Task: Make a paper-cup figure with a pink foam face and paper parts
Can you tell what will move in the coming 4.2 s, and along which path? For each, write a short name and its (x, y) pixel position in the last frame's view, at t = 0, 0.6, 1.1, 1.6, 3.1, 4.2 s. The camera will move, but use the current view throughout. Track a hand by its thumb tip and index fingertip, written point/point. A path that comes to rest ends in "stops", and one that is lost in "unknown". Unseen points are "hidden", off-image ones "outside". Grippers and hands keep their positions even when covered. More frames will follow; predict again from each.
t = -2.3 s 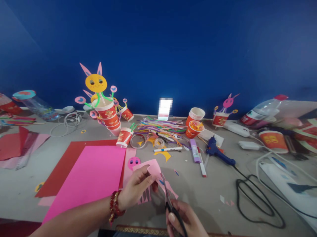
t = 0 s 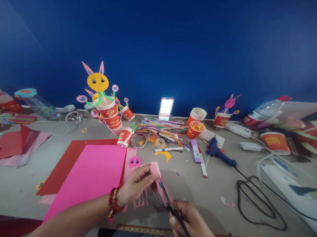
left hand: (157, 174)/(157, 181) (158, 174)/(157, 182) (158, 174)/(153, 183) (158, 174)/(154, 182) (158, 176)/(152, 188) (159, 177)/(152, 187)

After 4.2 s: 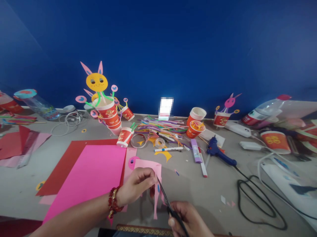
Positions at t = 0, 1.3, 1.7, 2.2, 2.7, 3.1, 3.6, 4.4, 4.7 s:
left hand: (158, 177)/(152, 187) (159, 185)/(154, 194) (160, 184)/(154, 194) (160, 184)/(154, 194) (161, 184)/(155, 194) (160, 185)/(155, 194) (161, 185)/(156, 194) (156, 170)/(156, 181) (157, 172)/(155, 180)
right hand: (165, 218)/(174, 224) (171, 222)/(170, 226) (171, 220)/(171, 226) (172, 219)/(172, 225) (170, 217)/(171, 222) (170, 218)/(171, 224) (171, 218)/(168, 218) (164, 220)/(170, 223) (158, 224)/(171, 223)

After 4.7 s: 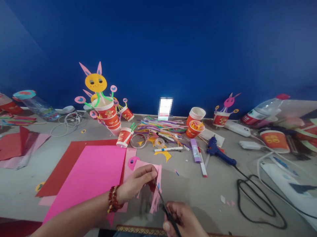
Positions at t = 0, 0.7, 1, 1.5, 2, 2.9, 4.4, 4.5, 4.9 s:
black-handled scissors: (166, 210) (167, 214) (167, 216) (210, 194) (174, 181) (167, 154) (173, 153) (175, 163) (173, 166)
light pink paper sheet with cut-out holes: (151, 183) (152, 182) (152, 184) (152, 187) (156, 185) (156, 195) (153, 189) stops
small pink paper cutout with blue mark: hidden hidden hidden (157, 189) (157, 192) (139, 177) (158, 189) (160, 184) (165, 172)
left hand: (157, 172)/(154, 180) (162, 187)/(156, 185) (161, 188)/(155, 187) (160, 182)/(154, 180) (165, 190)/(157, 186) (142, 167)/(140, 171) (162, 179)/(156, 182) (166, 176)/(161, 179) (166, 177)/(166, 170)
right hand: (157, 224)/(171, 223) (161, 228)/(172, 230) (162, 230)/(173, 232) (198, 219)/(197, 211) (163, 188)/(170, 179) (158, 164)/(165, 159) (170, 159)/(171, 155) (166, 167)/(171, 162) (163, 176)/(168, 169)

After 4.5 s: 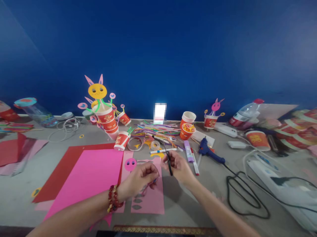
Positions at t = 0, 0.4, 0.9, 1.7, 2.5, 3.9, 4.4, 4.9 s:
black-handled scissors: (168, 161) (167, 165) (181, 158) (163, 168) stops
small pink paper cutout with blue mark: (155, 180) (160, 170) (167, 161) (156, 153) (157, 156) (156, 154) stops
left hand: (160, 173)/(156, 176) (160, 174)/(161, 169) (165, 165)/(164, 169) (158, 152)/(159, 155) (160, 155)/(158, 159) (159, 155)/(159, 157) (157, 155)/(157, 156) (158, 155)/(157, 155)
right hand: (161, 165)/(165, 161) (158, 173)/(163, 168) (169, 160)/(174, 160) (163, 172)/(160, 178) (163, 172)/(161, 178) (163, 175)/(163, 181) stops

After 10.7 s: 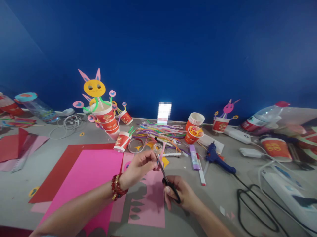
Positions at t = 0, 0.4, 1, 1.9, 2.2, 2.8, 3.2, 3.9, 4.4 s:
black-handled scissors: (166, 180) (166, 180) (166, 180) (169, 173) (176, 172) (177, 171) (168, 175) stops
small pink paper cutout with blue mark: (158, 161) (158, 162) (158, 162) (160, 163) (166, 171) (166, 176) (160, 164) stops
left hand: (158, 162)/(155, 166) (158, 163)/(155, 167) (158, 163)/(155, 167) (157, 164)/(157, 166) (166, 171)/(164, 173) (166, 175)/(163, 176) (160, 164)/(157, 168) stops
right hand: (164, 187)/(167, 193) (164, 187)/(167, 193) (163, 187)/(168, 193) (164, 177)/(165, 182) (164, 175)/(166, 176) (165, 176)/(169, 178) (166, 177)/(165, 185) (164, 180)/(164, 186) (163, 180)/(165, 187)

